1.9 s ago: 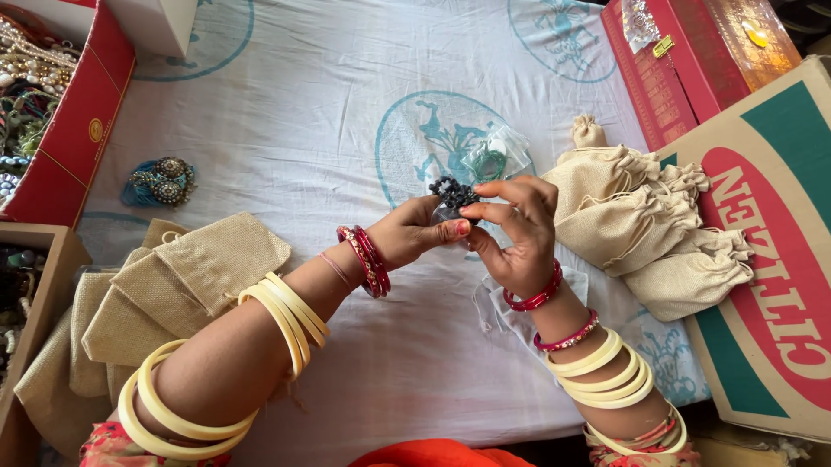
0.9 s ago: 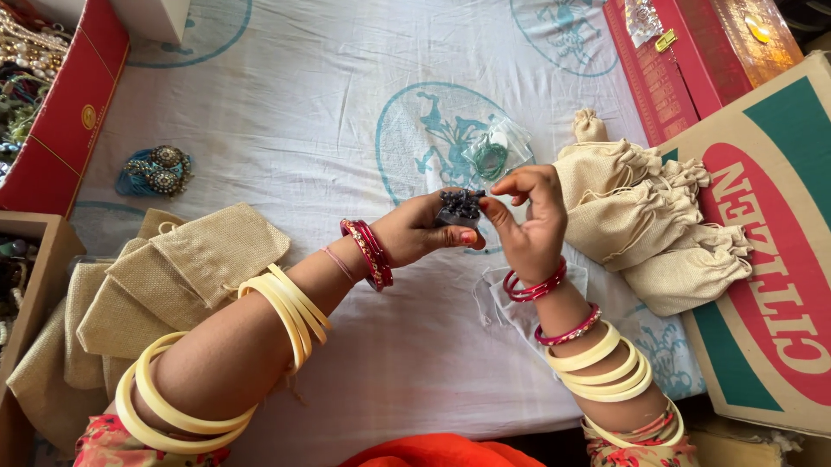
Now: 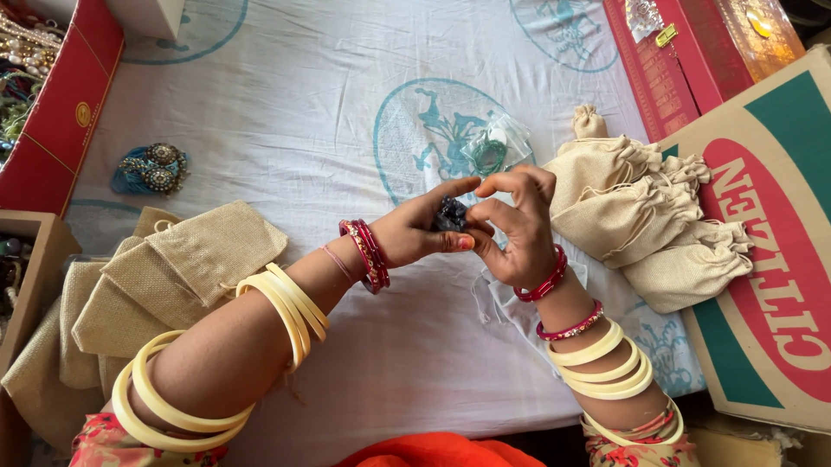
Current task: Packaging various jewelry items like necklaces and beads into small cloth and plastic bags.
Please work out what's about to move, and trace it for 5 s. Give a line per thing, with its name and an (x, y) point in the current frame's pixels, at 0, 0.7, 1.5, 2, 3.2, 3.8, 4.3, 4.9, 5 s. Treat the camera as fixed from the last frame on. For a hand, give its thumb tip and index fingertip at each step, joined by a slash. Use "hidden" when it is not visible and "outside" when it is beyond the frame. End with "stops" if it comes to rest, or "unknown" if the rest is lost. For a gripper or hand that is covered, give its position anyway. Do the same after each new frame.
left hand: (469, 241)/(480, 179) (468, 239)/(472, 167) (467, 245)/(473, 163) (462, 227)/(471, 208) (446, 197)/(456, 187) (442, 192)/(444, 192) (442, 185)/(442, 189) (447, 199)/(443, 188) (448, 205)/(442, 192)
right hand: (456, 236)/(470, 219) (453, 229)/(463, 203) (456, 227)/(453, 225) (466, 211)/(469, 200) (466, 204)/(463, 195) (451, 231)/(455, 218) (455, 224)/(464, 216) (480, 196)/(483, 182) (480, 196)/(489, 169)

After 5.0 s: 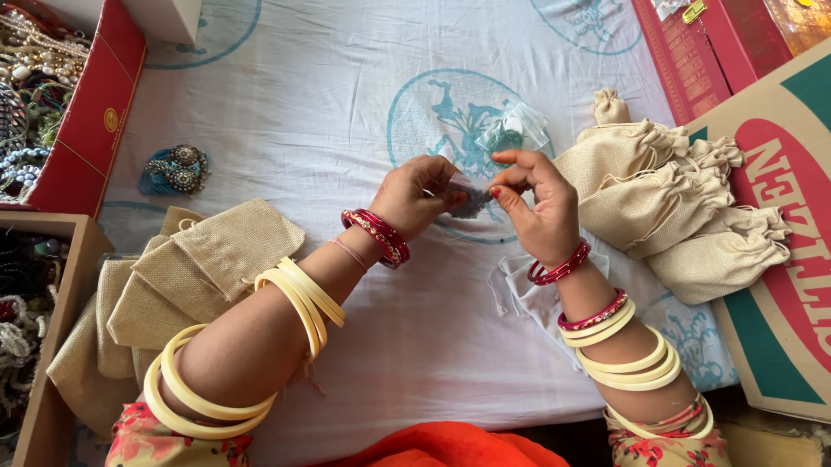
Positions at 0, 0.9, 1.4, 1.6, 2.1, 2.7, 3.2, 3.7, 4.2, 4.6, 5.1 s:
dark bead necklace: (467, 202) (532, 156) (566, 132) (559, 139) (548, 157) (552, 142) stops
small clear zip bag: (469, 198) (534, 152) (568, 128) (563, 135) (552, 153) (556, 139) stops
small beige drawstring pouch: hidden hidden hidden hidden hidden hidden hidden (312, 210) (426, 199) (427, 172) (462, 192)
left hand: (461, 197)/(455, 184) (465, 212)/(460, 199) (456, 183)/(438, 161) (455, 190)/(441, 166) (455, 190)/(448, 171) (421, 175)/(418, 163) (303, 151)/(252, 135) (334, 170)/(333, 157) (418, 189)/(415, 171) (437, 207)/(428, 203) (448, 228)/(452, 166)
right hand: (492, 186)/(500, 158) (481, 200)/(482, 195) (583, 137)/(591, 122) (584, 143)/(593, 124) (571, 151)/(575, 138) (486, 170)/(492, 172) (514, 168)/(511, 166) (538, 146)/(536, 140) (492, 166)/(489, 153) (466, 209)/(462, 197) (454, 226)/(460, 212)

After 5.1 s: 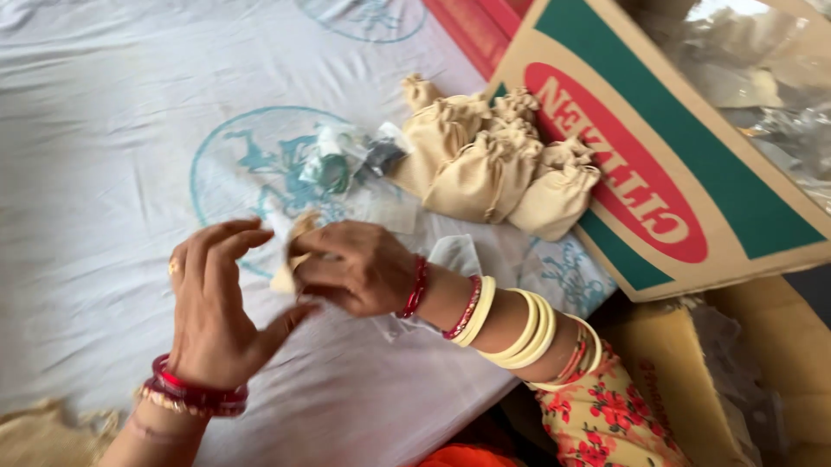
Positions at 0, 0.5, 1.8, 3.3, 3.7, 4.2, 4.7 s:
small beige drawstring pouch: (293, 256) (278, 284) (282, 269) (282, 281) (283, 336) (302, 279) (301, 284)
clear packet of teal beads: (331, 170) hidden (326, 235) (299, 267) hidden hidden hidden
left hand: (296, 299)/(264, 238) (324, 292)/(285, 240) (312, 293)/(255, 222) (330, 306)/(265, 206) (311, 302)/(288, 208) (326, 295)/(291, 236) (311, 272)/(309, 241)
right hand: (303, 293)/(299, 278) (319, 216)/(308, 175) (315, 248)/(305, 218) (302, 287)/(287, 261) (317, 346)/(283, 304) (293, 276)/(314, 246) (299, 307)/(302, 254)

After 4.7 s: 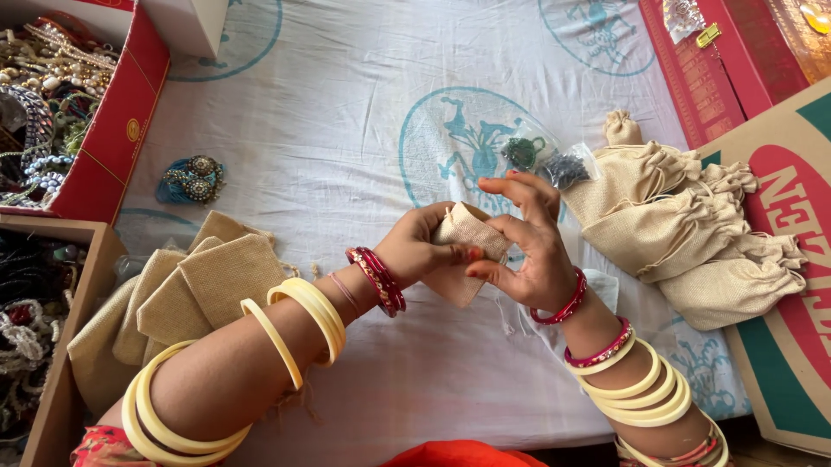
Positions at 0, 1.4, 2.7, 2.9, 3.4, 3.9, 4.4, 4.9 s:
small beige drawstring pouch: (464, 253) (471, 225) (468, 228) (474, 227) (584, 181) (576, 207) (590, 209) (590, 209)
left hand: (472, 248)/(479, 222) (445, 190)/(438, 229) (419, 181)/(449, 195) (420, 184)/(449, 197) (420, 182)/(420, 184) (432, 185)/(425, 182) (385, 131)/(376, 113) (293, 315)/(266, 272)
right hand: (462, 270)/(482, 229) (521, 195)/(509, 199) (498, 220)/(492, 189) (463, 247)/(470, 202) (595, 173)/(613, 139) (593, 181)/(584, 167) (471, 218)/(465, 217) (488, 216)/(485, 214)

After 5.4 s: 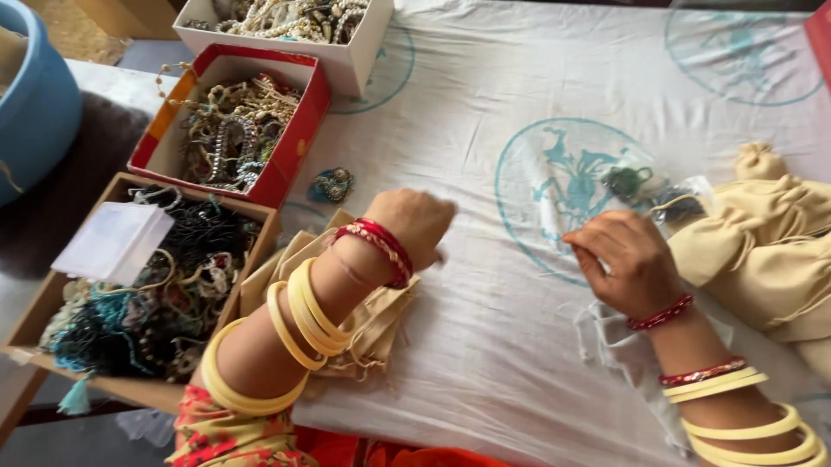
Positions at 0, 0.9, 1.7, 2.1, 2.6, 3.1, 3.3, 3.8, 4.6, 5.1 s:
small beige drawstring pouch: hidden (520, 281) (531, 257) (531, 259) (527, 246) (523, 235) (528, 238) (538, 249) (542, 234) (547, 232)
clear packet of dark green beads: (626, 182) (626, 182) (626, 182) (618, 180) (589, 219) (591, 228) (561, 243) (550, 255) hidden hidden
left hand: (445, 258)/(434, 233) (530, 257)/(534, 241) (531, 271)/(549, 235) (530, 286)/(542, 227) (526, 268)/(537, 216) (518, 250)/(530, 191) (522, 254)/(535, 194) (534, 261)/(552, 201) (533, 242)/(537, 227) (528, 223)/(522, 211)
right hand: (576, 242)/(570, 238) (557, 273)/(553, 258) (564, 254)/(556, 232) (600, 210)/(625, 178) (573, 235)/(590, 187) (586, 227)/(598, 210) (562, 244)/(572, 228) (557, 250)/(563, 236) (564, 236)/(572, 217) (581, 230)/(578, 213)

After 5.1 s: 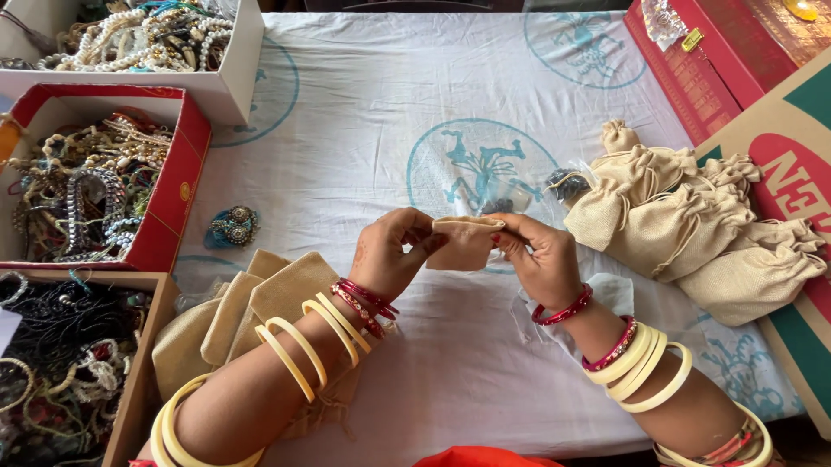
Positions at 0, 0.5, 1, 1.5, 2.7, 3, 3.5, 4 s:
small beige drawstring pouch: (462, 243) (448, 259) (456, 283) hidden (450, 235) (461, 283) (495, 270) (498, 272)
left hand: (442, 238)/(434, 227) (476, 284)/(471, 233) (458, 292)/(454, 284) (459, 298)/(456, 283) (428, 234)/(417, 231) (457, 275)/(452, 265) (447, 260)/(447, 255) (460, 276)/(454, 249)
right hand: (493, 236)/(486, 219) (477, 260)/(481, 250) (485, 266)/(497, 265) (524, 235)/(535, 236) (453, 293)/(448, 288) (485, 271)/(486, 267) (489, 277)/(474, 262) (477, 280)/(470, 267)

